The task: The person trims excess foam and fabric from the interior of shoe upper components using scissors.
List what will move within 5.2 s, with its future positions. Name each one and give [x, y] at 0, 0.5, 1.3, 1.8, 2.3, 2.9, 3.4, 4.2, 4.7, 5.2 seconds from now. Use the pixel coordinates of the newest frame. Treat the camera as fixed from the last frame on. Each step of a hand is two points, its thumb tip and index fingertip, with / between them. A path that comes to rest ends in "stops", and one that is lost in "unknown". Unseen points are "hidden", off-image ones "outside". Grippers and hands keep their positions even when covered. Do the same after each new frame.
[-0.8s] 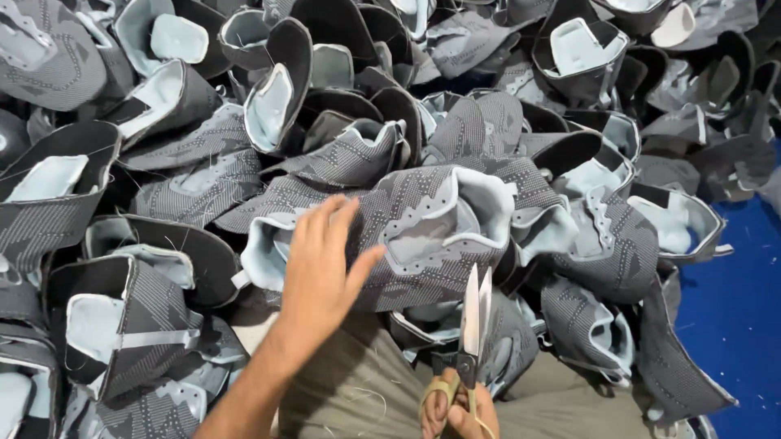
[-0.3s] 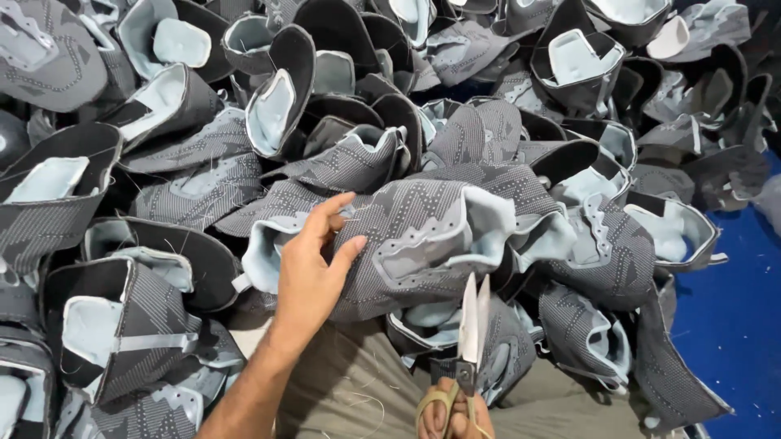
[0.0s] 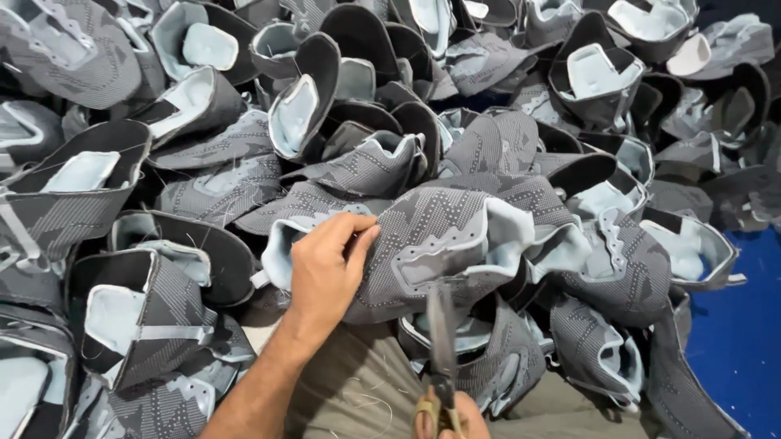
scissors with yellowish handles: [442, 380] [447, 358] [417, 331] [451, 362] [458, 370] [460, 335] [431, 373] [419, 365] [433, 355] [441, 352]
gray knit shoe upper: [433, 252] [424, 246] [423, 246] [442, 230] [474, 245] [441, 241] [430, 229] [434, 231] stops
left hand: [377, 229]/[368, 218] [375, 249]/[384, 225] [373, 239]/[364, 236] [374, 254]/[363, 240] [442, 286]/[428, 227] [387, 306]/[393, 271] [382, 293]/[380, 270] [378, 271]/[407, 246] [388, 274]/[389, 264] [378, 265]/[372, 247]
right hand: [452, 432]/[429, 400] [473, 407]/[431, 406] [443, 360]/[421, 393] [425, 410]/[429, 409] [428, 407]/[435, 408] [435, 374]/[436, 384] [465, 419]/[424, 410] [460, 404]/[428, 424] [482, 382]/[436, 419] [464, 384]/[439, 409]

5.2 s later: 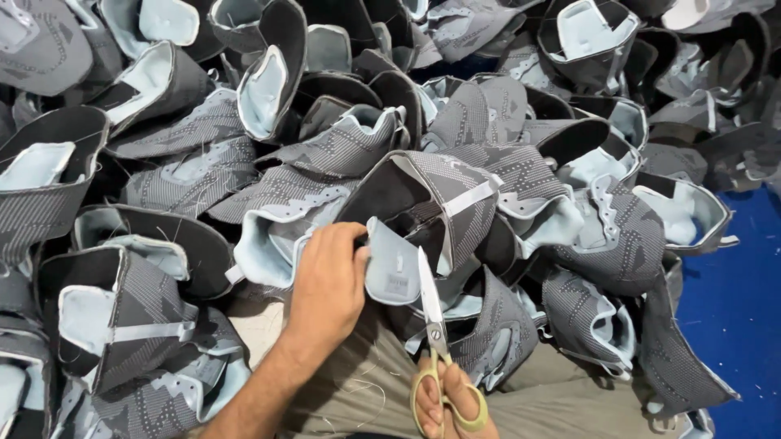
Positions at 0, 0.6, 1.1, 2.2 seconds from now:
scissors with yellowish handles: [436, 334] [489, 350] [473, 355] [565, 181]
gray knit shoe upper: [427, 213] [450, 220] [445, 213] outside
gray knit shoe upper: [478, 327] [478, 327] [478, 327] [446, 275]
left hand: [366, 249]/[358, 231] [448, 213]/[449, 160] [472, 206]/[471, 203] [447, 333]/[439, 275]
right hand: [460, 365]/[435, 390] [478, 398]/[454, 403] [463, 393]/[455, 384] [514, 238]/[520, 236]

